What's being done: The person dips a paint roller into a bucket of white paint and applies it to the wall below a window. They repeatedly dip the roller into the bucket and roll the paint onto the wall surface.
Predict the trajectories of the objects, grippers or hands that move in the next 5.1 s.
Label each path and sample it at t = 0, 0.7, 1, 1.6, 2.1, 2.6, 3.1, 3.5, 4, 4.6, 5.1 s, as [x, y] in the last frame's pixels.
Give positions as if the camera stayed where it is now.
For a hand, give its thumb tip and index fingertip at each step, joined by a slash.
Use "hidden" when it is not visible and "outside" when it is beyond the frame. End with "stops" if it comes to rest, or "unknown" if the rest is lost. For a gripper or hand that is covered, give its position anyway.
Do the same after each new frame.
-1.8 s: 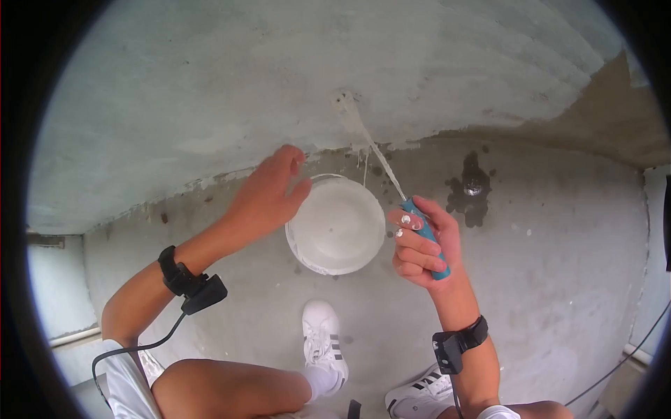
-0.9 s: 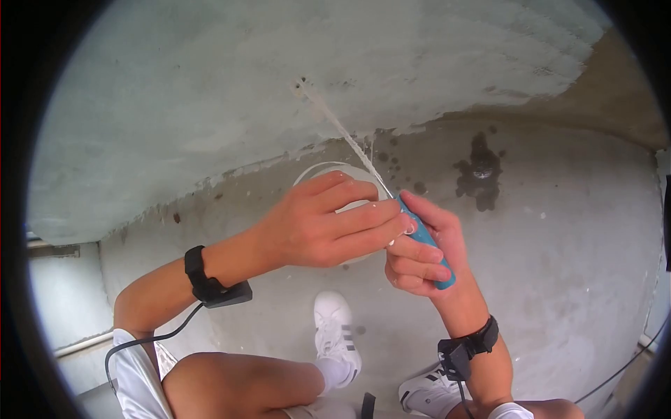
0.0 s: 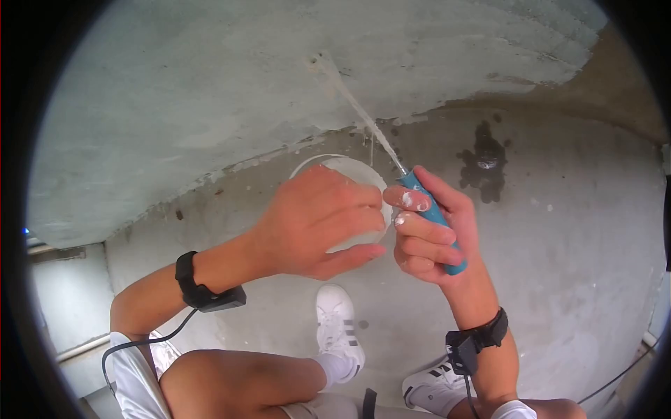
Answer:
paint roller with blue handle: [385, 144] [415, 171] [435, 193] [390, 271] [376, 251] [373, 239] [372, 232] [408, 247] [445, 284] [437, 241] [440, 225]
white paint bucket: [344, 199] [344, 199] [344, 199] [344, 199] [344, 199] [344, 199] [321, 210] [346, 226] [388, 263] [388, 224] [385, 211]
left hand: [373, 239]/[389, 212] [307, 161]/[301, 162] [300, 166]/[294, 167] [291, 150]/[312, 157] [297, 168]/[287, 171] [288, 172]/[279, 171] [303, 159]/[306, 174] [364, 155]/[351, 160] [415, 164]/[397, 148] [354, 152]/[354, 131] [353, 147]/[347, 132]
right hand: [421, 171]/[433, 203] [447, 202]/[462, 237] [471, 246]/[487, 275] [427, 314]/[453, 332] [396, 289]/[396, 294] [409, 279]/[411, 253] [414, 274]/[415, 245] [473, 299]/[471, 268] [466, 324]/[492, 300] [473, 266]/[491, 255] [476, 244]/[477, 252]

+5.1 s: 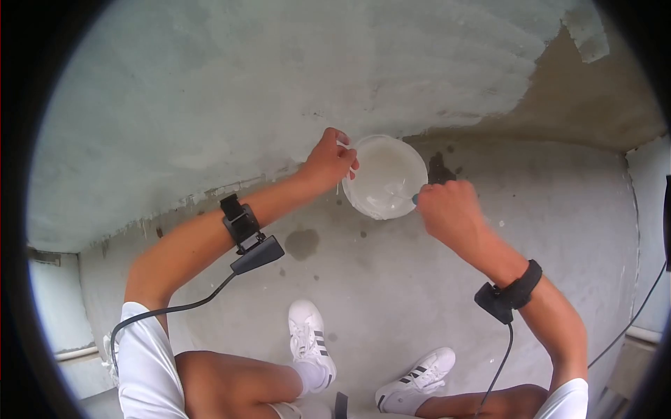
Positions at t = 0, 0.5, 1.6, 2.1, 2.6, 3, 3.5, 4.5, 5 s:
paint roller with blue handle: [411, 199] [436, 208] [462, 175] [452, 182] [444, 180] [437, 185] [434, 189] [435, 195] [467, 157]
left hand: [354, 152]/[348, 144] [347, 157]/[339, 145] [341, 160]/[333, 150] [340, 159]/[334, 148] [338, 157]/[332, 148] [337, 158]/[331, 148] [344, 163]/[342, 162] [349, 163]/[346, 171] [340, 175]/[334, 172]
right hand: [436, 209]/[437, 213] [476, 239]/[487, 238] [501, 224]/[498, 257] [492, 226]/[494, 256] [481, 221]/[488, 248] [473, 227]/[481, 252] [469, 232]/[475, 258] [471, 228]/[477, 257] [500, 205]/[500, 242]

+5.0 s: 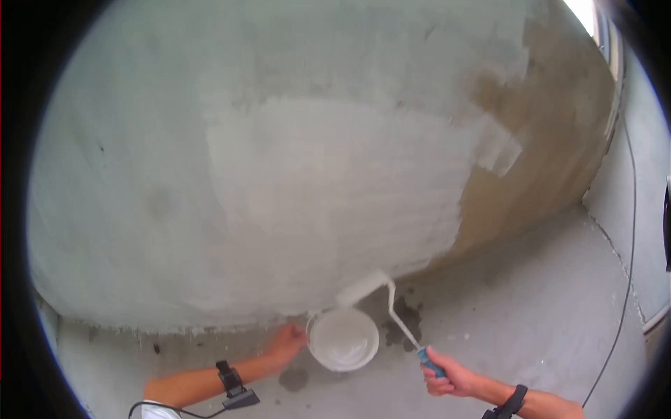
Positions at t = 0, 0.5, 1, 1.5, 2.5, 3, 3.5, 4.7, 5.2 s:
paint roller with blue handle: [396, 318] [382, 358] [386, 353] [385, 346] [579, 197] [522, 101] [525, 119] [495, 152] [494, 119]
white paint bucket: [343, 338] [341, 335] [347, 339] [345, 325] [511, 161] [448, 163] [412, 208] [413, 232] [356, 286]
left hand: [307, 338]/[303, 335] [301, 331]/[299, 330] [320, 318]/[324, 333] [332, 315]/[342, 334] [466, 122]/[498, 175] [409, 144]/[443, 179] [363, 178]/[392, 214] [381, 200]/[387, 233] [324, 264]/[333, 290]
right hand: [429, 349]/[435, 376] [407, 371]/[417, 390] [415, 368]/[429, 388] [417, 365]/[429, 390] [628, 235]/[637, 276] [562, 118]/[562, 122] [552, 130]/[555, 136] [510, 160]/[513, 167] [513, 127]/[516, 135]

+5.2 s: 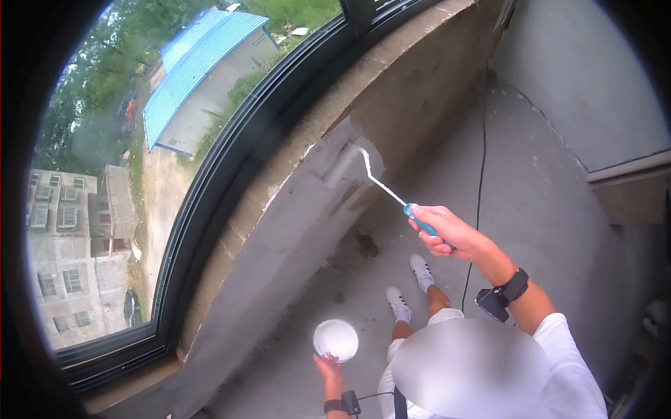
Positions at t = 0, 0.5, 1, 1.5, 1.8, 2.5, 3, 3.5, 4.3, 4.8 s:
paint roller with blue handle: [376, 181] [383, 200] [385, 205] [353, 238] [355, 236] [360, 232] [428, 219] [414, 211] [371, 276] [424, 207]
white paint bucket: [335, 340] [354, 326] [363, 307] [344, 341] [343, 355] [366, 335] [358, 344] [345, 371] [358, 372] [357, 377]
left hand: [315, 353]/[328, 350] [334, 348]/[346, 347] [342, 331]/[353, 331] [328, 355]/[340, 354] [332, 369]/[343, 367] [351, 357]/[361, 355] [344, 363]/[355, 359] [321, 396]/[334, 385] [336, 400]/[346, 391] [335, 402]/[347, 389]
right hand: [413, 205]/[418, 227] [400, 211]/[404, 224] [401, 217]/[406, 229] [386, 257]/[392, 272] [382, 251]/[390, 266] [372, 239]/[378, 248] [436, 245]/[436, 252] [418, 242]/[409, 258] [395, 317]/[395, 323] [435, 255]/[433, 268]

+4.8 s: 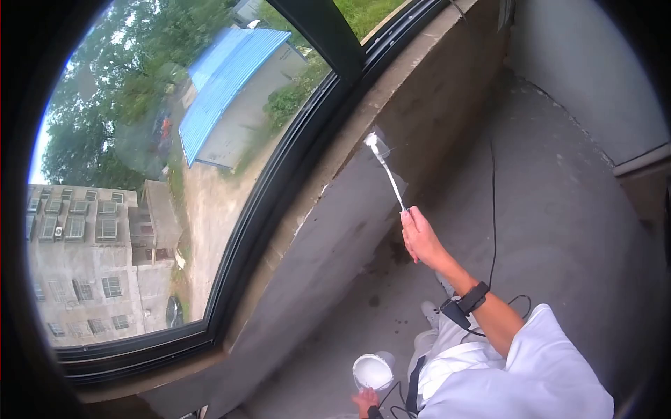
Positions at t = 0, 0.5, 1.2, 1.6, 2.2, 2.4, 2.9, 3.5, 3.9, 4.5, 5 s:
paint roller with blue handle: [391, 178] [378, 191] [363, 219] [392, 170] [328, 279] [346, 279] [380, 199] [394, 198] [399, 201] [402, 183] [394, 176]
white paint bucket: [373, 371] [375, 369] [375, 364] [372, 365] [371, 362] [371, 362] [385, 370] [403, 355] [405, 338] [394, 358] [420, 370]
left hand: [347, 392]/[361, 382] [349, 397]/[361, 386] [350, 390]/[360, 380] [345, 390]/[360, 380] [347, 386]/[361, 376] [351, 384]/[365, 374] [369, 387]/[380, 378] [390, 388]/[401, 376] [391, 369]/[402, 359] [382, 382]/[394, 372] [402, 388]/[417, 376]
right hand: [404, 215]/[407, 229] [396, 229]/[403, 239] [383, 254]/[389, 260] [400, 209]/[404, 222] [351, 305]/[363, 310] [372, 301]/[387, 309] [412, 231]/[424, 236] [412, 207]/[422, 212] [410, 206]/[418, 210] [425, 194]/[437, 201] [425, 188]/[443, 197]

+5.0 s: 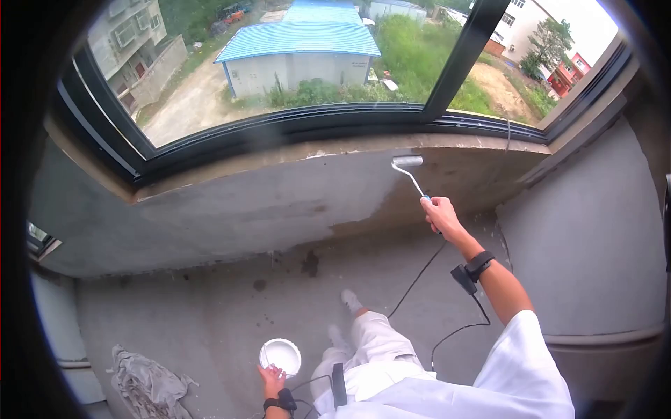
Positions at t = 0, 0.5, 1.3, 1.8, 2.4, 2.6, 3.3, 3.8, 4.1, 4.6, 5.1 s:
paint roller with blue handle: [413, 179] [381, 208] [396, 198] [422, 188] [401, 198] [366, 205] [247, 228] [307, 214] [353, 201] [301, 215] [388, 206]
white paint bucket: [280, 358] [287, 357] [283, 338] [281, 353] [275, 361] [271, 354] [225, 333] [215, 336] [219, 331] [230, 335] [240, 355]
left hand: [255, 363]/[272, 363] [262, 376]/[277, 374] [261, 355]/[275, 353] [257, 363]/[274, 360] [248, 381]/[264, 376] [243, 376]/[259, 370] [206, 346]/[221, 343] [189, 342]/[205, 342] [191, 342]/[207, 341] [196, 349]/[214, 346] [210, 368]/[226, 363]
right hand: [423, 199]/[427, 213] [388, 218]/[393, 227] [407, 209]/[412, 220] [437, 211]/[441, 220] [417, 220]/[420, 217] [383, 225]/[386, 220] [258, 248]/[267, 246] [311, 236]/[318, 243] [361, 226]/[363, 236] [313, 229]/[320, 237] [396, 226]/[399, 236]

